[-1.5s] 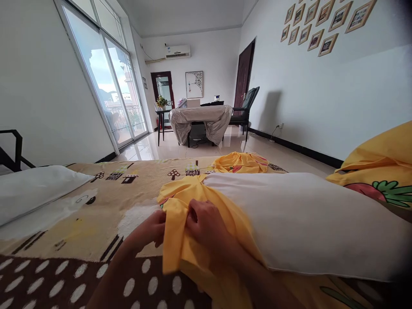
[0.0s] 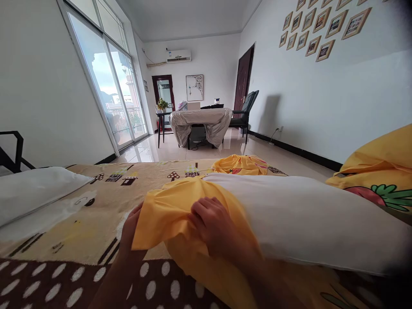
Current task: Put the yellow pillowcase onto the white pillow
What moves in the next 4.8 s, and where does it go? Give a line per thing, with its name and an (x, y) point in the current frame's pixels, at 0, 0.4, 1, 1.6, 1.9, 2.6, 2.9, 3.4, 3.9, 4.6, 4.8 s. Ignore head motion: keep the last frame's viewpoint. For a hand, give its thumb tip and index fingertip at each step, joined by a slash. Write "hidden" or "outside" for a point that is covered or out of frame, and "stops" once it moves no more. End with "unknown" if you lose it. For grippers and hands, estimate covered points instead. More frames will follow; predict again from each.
left hand: (155, 205)/(157, 201) (171, 216)/(173, 214) (178, 220)/(173, 225) (180, 219)/(175, 227) (177, 218)/(171, 227) (181, 223)/(171, 232) (184, 226)/(177, 231) (186, 228)/(177, 233) (178, 229)/(173, 235) (184, 229)/(175, 236) (184, 229)/(176, 236)
right hand: (191, 214)/(195, 220) (191, 217)/(191, 222) (180, 225)/(187, 233) (178, 224)/(182, 231) (179, 223)/(183, 228) (186, 228)/(185, 232) (184, 222)/(184, 231) (186, 230)/(186, 231) (186, 230)/(187, 231) (185, 226)/(184, 230) (184, 226)/(184, 231)

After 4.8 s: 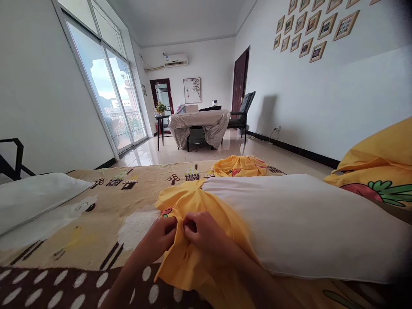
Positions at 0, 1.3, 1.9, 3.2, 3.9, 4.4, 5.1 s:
left hand: (186, 230)/(178, 238) (186, 229)/(179, 236) (185, 229)/(181, 236) (185, 228)/(184, 236) (185, 227)/(182, 236) (185, 227)/(183, 235) (182, 223)/(177, 232)

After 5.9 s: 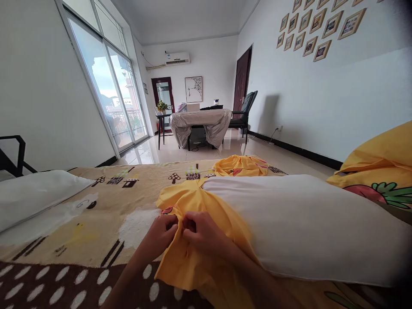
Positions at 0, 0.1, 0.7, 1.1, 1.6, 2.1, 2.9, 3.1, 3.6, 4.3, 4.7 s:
left hand: (180, 227)/(178, 234) (181, 227)/(180, 234) (183, 225)/(180, 234) (183, 225)/(182, 235) (181, 226)/(182, 235) (185, 225)/(182, 234) (184, 226)/(184, 235) (184, 225)/(184, 234) (183, 225)/(183, 235) (185, 223)/(182, 234) (186, 222)/(180, 233)

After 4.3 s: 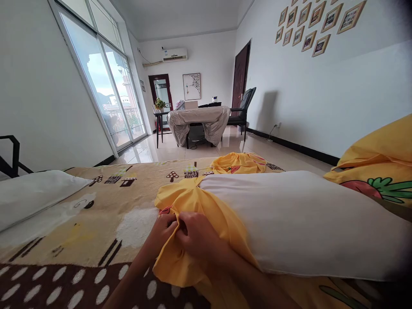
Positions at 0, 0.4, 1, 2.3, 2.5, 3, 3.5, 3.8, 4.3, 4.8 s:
left hand: (181, 222)/(179, 233) (182, 220)/(176, 232) (179, 222)/(175, 231) (174, 224)/(166, 233) (174, 224)/(167, 234) (175, 224)/(168, 233) stops

